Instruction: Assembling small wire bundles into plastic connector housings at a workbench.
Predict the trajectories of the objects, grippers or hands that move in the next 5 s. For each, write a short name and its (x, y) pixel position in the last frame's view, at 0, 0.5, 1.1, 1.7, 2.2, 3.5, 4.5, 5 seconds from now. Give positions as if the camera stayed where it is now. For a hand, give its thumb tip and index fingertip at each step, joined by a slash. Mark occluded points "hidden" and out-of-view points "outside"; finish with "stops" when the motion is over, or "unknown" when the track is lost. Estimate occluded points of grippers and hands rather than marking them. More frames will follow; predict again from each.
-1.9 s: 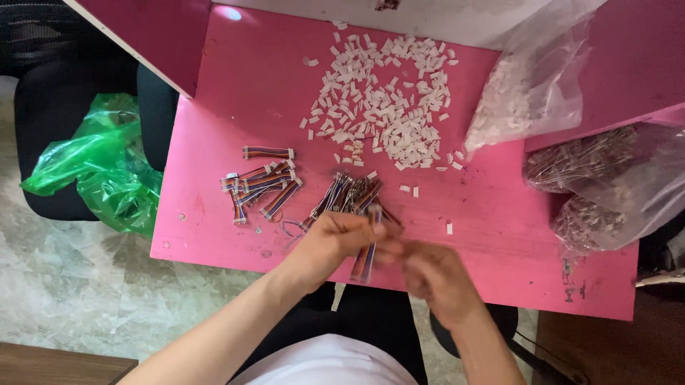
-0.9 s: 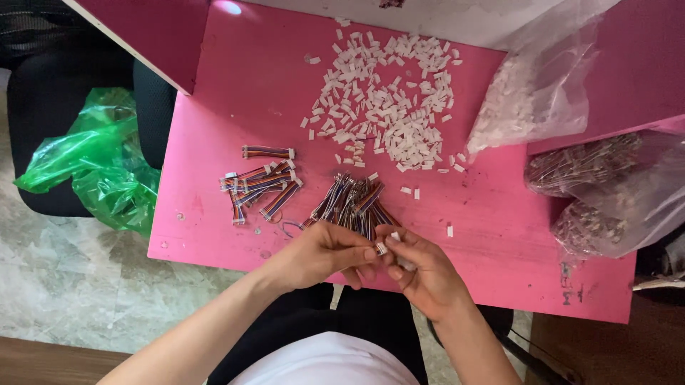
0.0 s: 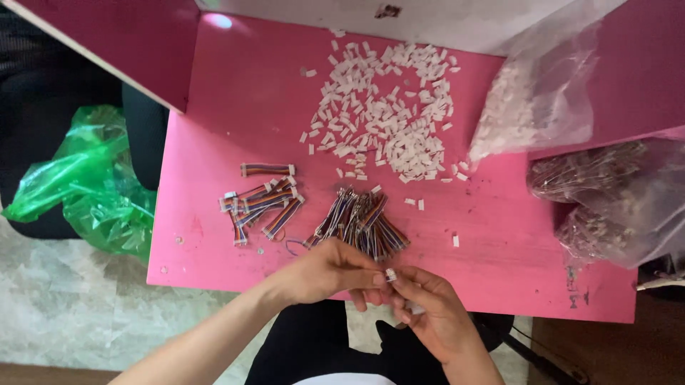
multicolored ribbon wire bundle: (364, 281) (385, 278) (389, 298) (313, 322) (318, 335) (340, 317) (346, 285) (248, 201)
small white connector housing: (391, 275) (411, 273) (416, 286) (360, 302) (364, 309) (365, 298) (364, 275) (272, 189)
left hand: (378, 280)/(383, 293) (398, 279)/(404, 286) (400, 287)/(405, 296) (352, 292)/(352, 304) (356, 293)/(354, 307) (358, 294)/(354, 301) (357, 273)/(356, 283) (363, 226)/(355, 225)
right hand: (401, 280)/(390, 278) (420, 278)/(405, 265) (421, 288)/(407, 268) (388, 281)/(371, 267) (389, 281)/(373, 267) (380, 278)/(369, 263) (378, 263)/(371, 252) (377, 219)/(377, 235)

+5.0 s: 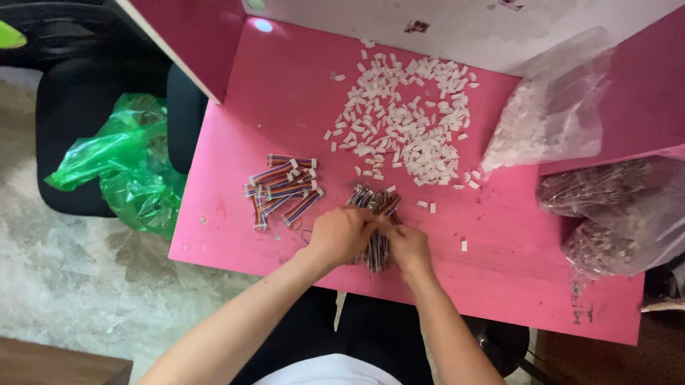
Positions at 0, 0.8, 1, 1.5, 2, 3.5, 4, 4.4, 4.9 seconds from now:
multicolored ribbon wire bundle: hidden (395, 208) (415, 220) (417, 223) (388, 252) (371, 281) (362, 277) stops
left hand: (371, 222)/(363, 222) (394, 228)/(405, 232) (397, 243)/(402, 231) (397, 228)/(402, 232) (399, 235)/(411, 244) (392, 275)/(393, 288) (388, 278)/(386, 289) (385, 274)/(383, 285) (381, 276)/(385, 283)
right hand: (384, 220)/(384, 236) (408, 237)/(406, 243) (428, 235)/(432, 245) (429, 250)/(431, 256) (419, 261)/(405, 259) (420, 274)/(401, 258) (423, 273)/(406, 258) (422, 276)/(407, 262) (416, 274)/(402, 260)

